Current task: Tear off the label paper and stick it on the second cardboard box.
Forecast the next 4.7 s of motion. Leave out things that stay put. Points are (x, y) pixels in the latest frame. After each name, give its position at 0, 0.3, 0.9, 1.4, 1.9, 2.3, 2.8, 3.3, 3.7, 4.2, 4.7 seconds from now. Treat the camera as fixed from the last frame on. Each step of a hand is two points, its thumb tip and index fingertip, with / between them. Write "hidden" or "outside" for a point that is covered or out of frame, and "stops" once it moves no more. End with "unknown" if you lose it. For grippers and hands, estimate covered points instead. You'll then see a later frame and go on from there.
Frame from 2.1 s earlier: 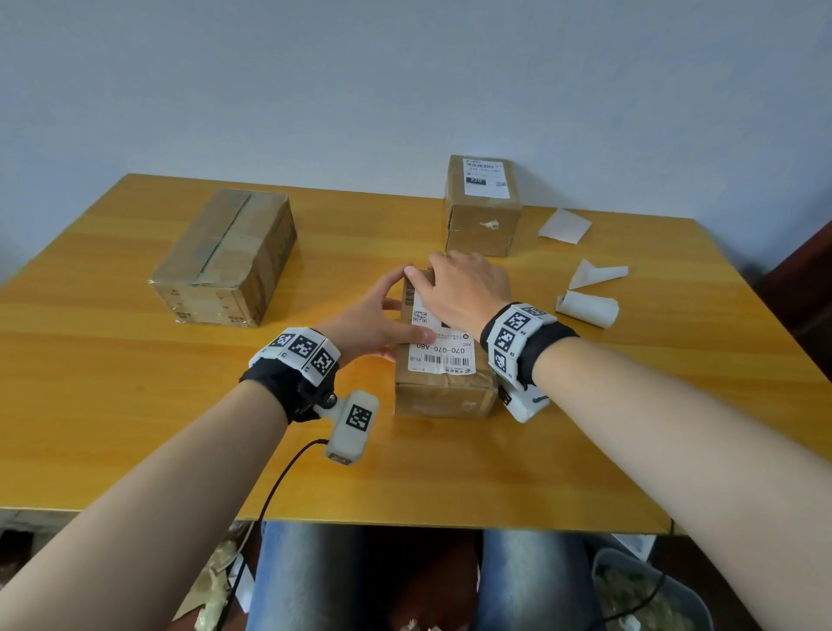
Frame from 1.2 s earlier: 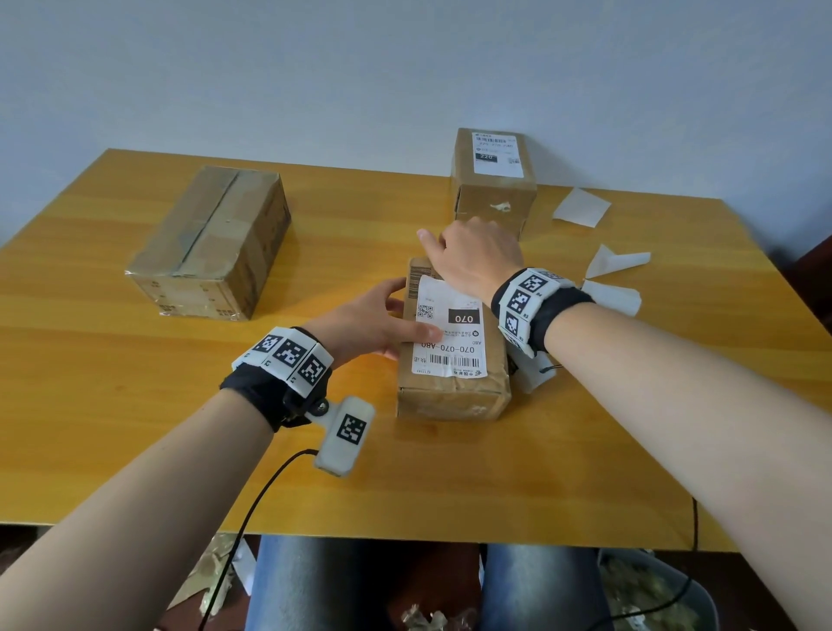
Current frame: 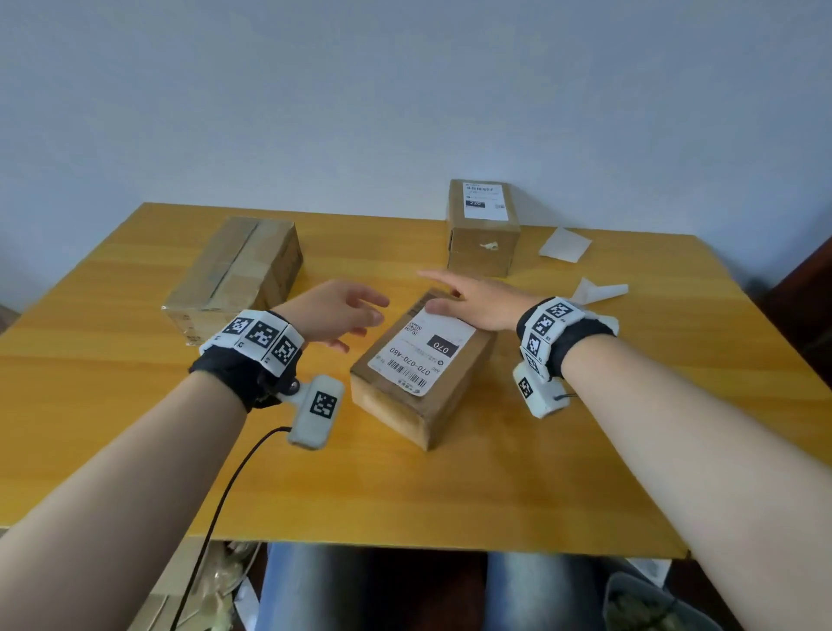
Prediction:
small cardboard box: (422, 367) (427, 333) (418, 341) (401, 355) (401, 358) (402, 354) (401, 355) (400, 354) (400, 351) (404, 348) (398, 365)
left hand: (381, 314)/(387, 304) (364, 298)/(348, 275) (385, 262)/(371, 240) (414, 275)/(401, 272) (419, 282)/(394, 274) (411, 268)/(392, 272) (400, 255)/(387, 272) (397, 245)/(386, 271) (392, 246)/(388, 272) (357, 245)/(355, 263) (434, 346)/(399, 307)
right hand: (422, 302)/(417, 273) (460, 289)/(482, 297) (460, 300)/(459, 325) (424, 327)/(435, 349) (424, 325)/(433, 352) (425, 300)/(435, 348) (424, 300)/(437, 350) (424, 299)/(432, 342) (425, 299)/(432, 344) (428, 300)/(441, 340) (430, 331)/(457, 356)

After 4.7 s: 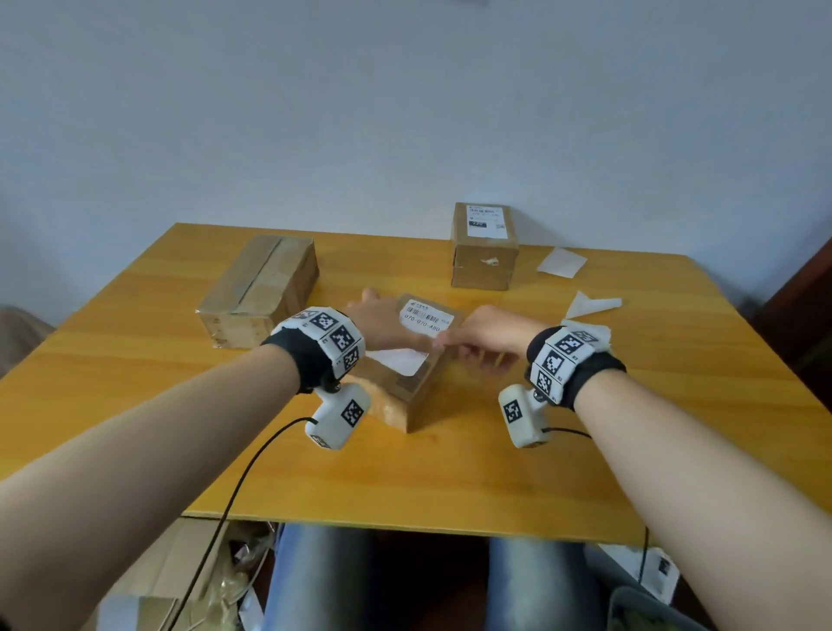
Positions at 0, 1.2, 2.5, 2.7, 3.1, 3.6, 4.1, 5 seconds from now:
small cardboard box: (406, 364) (440, 352) (429, 358) stops
left hand: (438, 346)/(407, 313) (405, 284)/(402, 275) (448, 289)/(429, 286) (455, 301)/(426, 284) (452, 298)/(424, 286) (435, 286)/(416, 283) (432, 270)/(412, 278) (428, 256)/(411, 283)
right hand: (435, 334)/(459, 357) (463, 355)/(481, 328) (447, 362)/(455, 356) (449, 363)/(459, 357) (443, 338)/(458, 347) (447, 317)/(460, 327) (443, 319)/(458, 328) (449, 305)/(458, 304)

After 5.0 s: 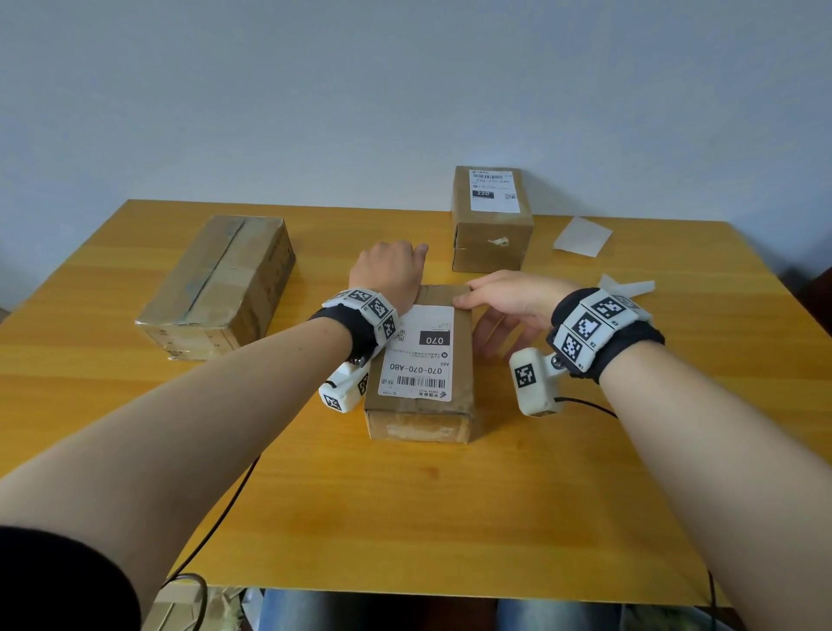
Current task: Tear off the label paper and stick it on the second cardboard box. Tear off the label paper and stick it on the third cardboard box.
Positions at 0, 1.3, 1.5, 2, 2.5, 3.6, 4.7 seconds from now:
small cardboard box: (422, 367) (367, 347) (384, 309) (430, 221) (439, 210) (461, 227) (461, 227)
long taped cardboard box: (218, 286) (218, 286) (218, 286) (218, 286) (218, 286) (397, 336) (475, 350)
white shipping label: (629, 331) (629, 331) (629, 331) (629, 331) (629, 331) (629, 331) (600, 335)
left hand: (423, 240)/(403, 274) (368, 310)/(358, 345) (382, 289)/(377, 326) (412, 231)/(394, 252) (407, 212)/(394, 243) (398, 329)/(388, 303) (485, 343)/(470, 321)
right hand: (450, 303)/(461, 297) (452, 301)/(462, 316) (476, 323)/(495, 320) (495, 346)/(515, 308) (492, 342)/(514, 307) (512, 369)/(526, 367) (590, 337)/(614, 333)

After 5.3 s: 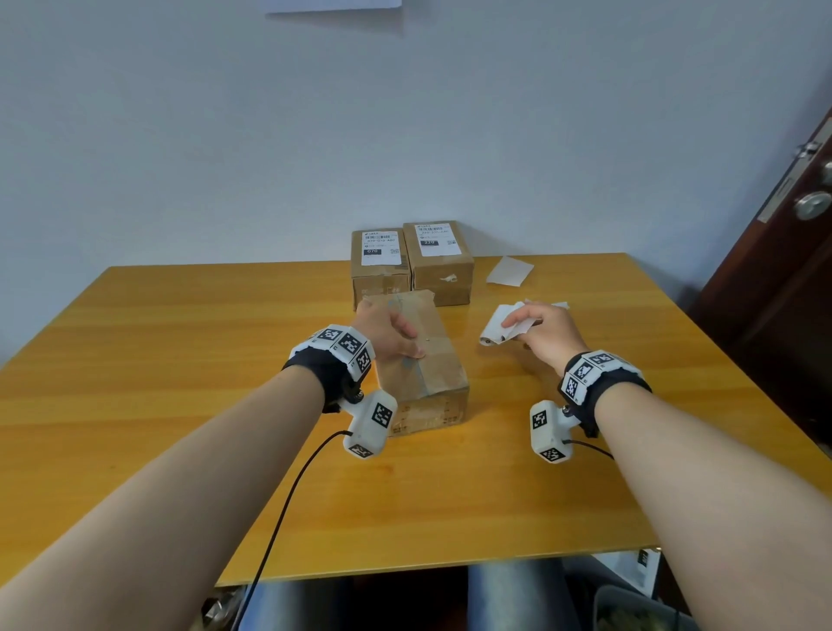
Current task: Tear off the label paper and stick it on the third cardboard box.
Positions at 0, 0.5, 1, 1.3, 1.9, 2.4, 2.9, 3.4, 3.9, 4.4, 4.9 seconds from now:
white shipping label: (504, 324) (442, 306) (436, 302) (426, 285) (419, 273) (425, 264) (400, 267) (406, 267) (425, 306) (410, 299) (397, 302)
label backing paper: hidden hidden hidden (438, 315) (419, 316) (440, 320) (432, 325) (525, 308) (517, 326) (502, 359) (502, 359)
left hand: (425, 356)/(413, 341) (444, 319)/(449, 293) (425, 311)/(433, 291) (407, 275)/(409, 292) (384, 272)/(396, 282) (406, 282)/(406, 295) (378, 278)/(394, 254) (388, 283)/(389, 267) (385, 297)/(418, 275) (395, 274)/(400, 275) (367, 268)/(371, 277)
right hand: (513, 337)/(500, 328) (456, 299)/(444, 295) (457, 301)/(446, 304) (453, 309)/(447, 312) (431, 312)/(441, 287) (463, 295)/(454, 285) (463, 310)/(427, 285) (522, 308)/(531, 294) (447, 269)/(444, 280) (424, 305)/(435, 302) (424, 338)/(423, 334)

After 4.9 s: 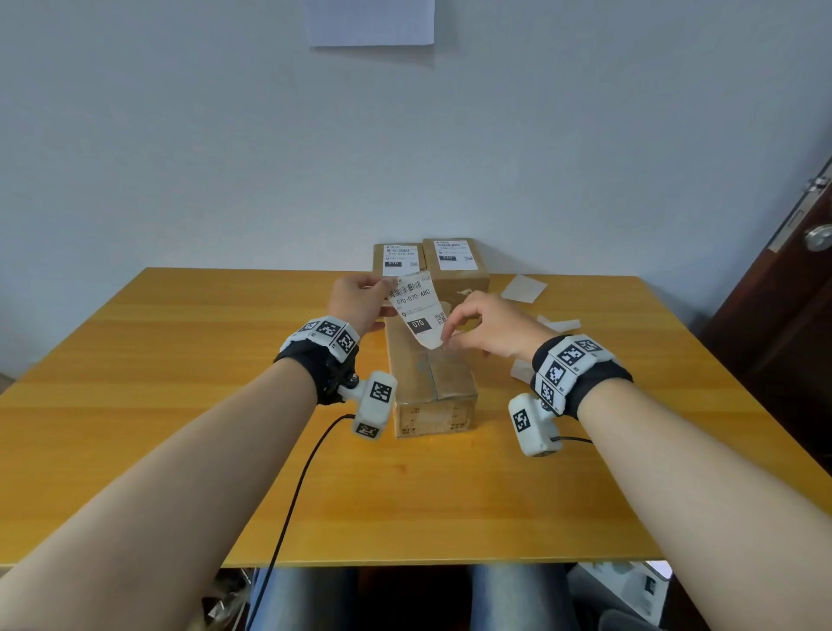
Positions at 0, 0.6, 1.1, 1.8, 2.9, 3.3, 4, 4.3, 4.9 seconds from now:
long taped cardboard box: (432, 373) (432, 373) (432, 373) (432, 373) (432, 373) (424, 381) (431, 400) stops
white shipping label: (419, 308) (426, 322) (425, 321) (423, 335) (425, 339) (426, 350) (435, 373) (437, 375) (438, 380)
left hand: (391, 277)/(394, 285) (411, 287)/(411, 288) (412, 297)/(410, 299) (410, 308)/(406, 310) (413, 314)/(411, 313) (424, 351)/(401, 308) (428, 376)/(406, 320) stops
right hand: (442, 344)/(441, 340) (435, 367)/(436, 361) (437, 350)/(435, 346) (435, 364)/(430, 361) (434, 368)/(428, 367) (441, 362)/(439, 370) (422, 346)/(434, 333) (411, 335)/(436, 327) (413, 331)/(441, 328)

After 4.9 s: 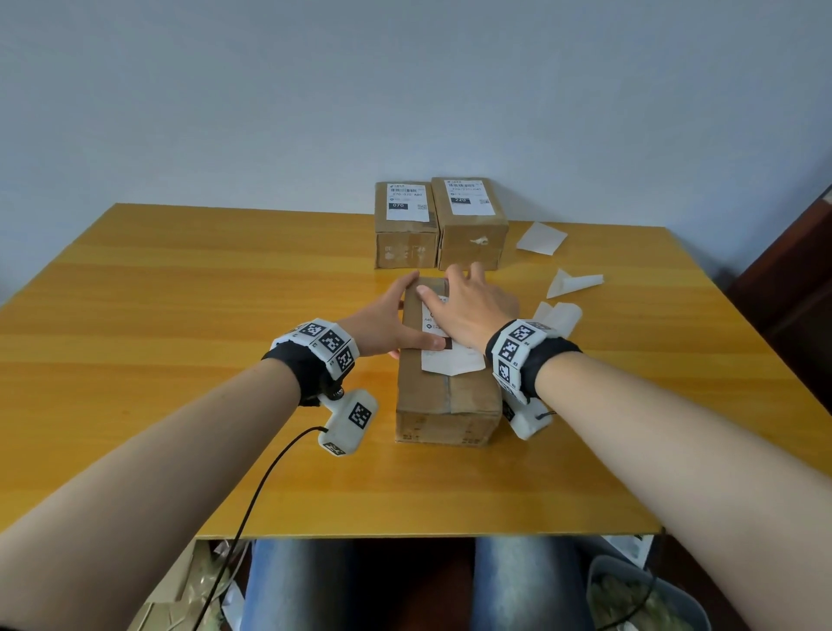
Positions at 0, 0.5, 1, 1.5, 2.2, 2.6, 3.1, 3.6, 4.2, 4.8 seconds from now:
long taped cardboard box: (449, 363) (449, 363) (450, 361) (450, 360) (433, 371) (420, 362) (388, 348) (429, 357) stops
white shipping label: (450, 341) (453, 339) (453, 336) (454, 336) (445, 340) (431, 336) (381, 322) (424, 331) (427, 341) (429, 342)
left hand: (443, 343)/(417, 273) (441, 345)/(420, 273) (440, 344)/(414, 272) (440, 343)/(415, 273) (423, 323)/(403, 281) (365, 278)/(366, 284) (374, 307)/(320, 267) (419, 328)/(394, 302) (420, 332)/(401, 311) (420, 335)/(397, 308)
right hand: (423, 285)/(453, 282) (425, 272)/(451, 281) (428, 262)/(461, 297) (426, 251)/(460, 282) (417, 279)/(414, 269) (439, 288)/(457, 294) (444, 308)/(477, 357) (416, 295)/(433, 267) (400, 291)/(422, 271) (404, 277)/(433, 273)

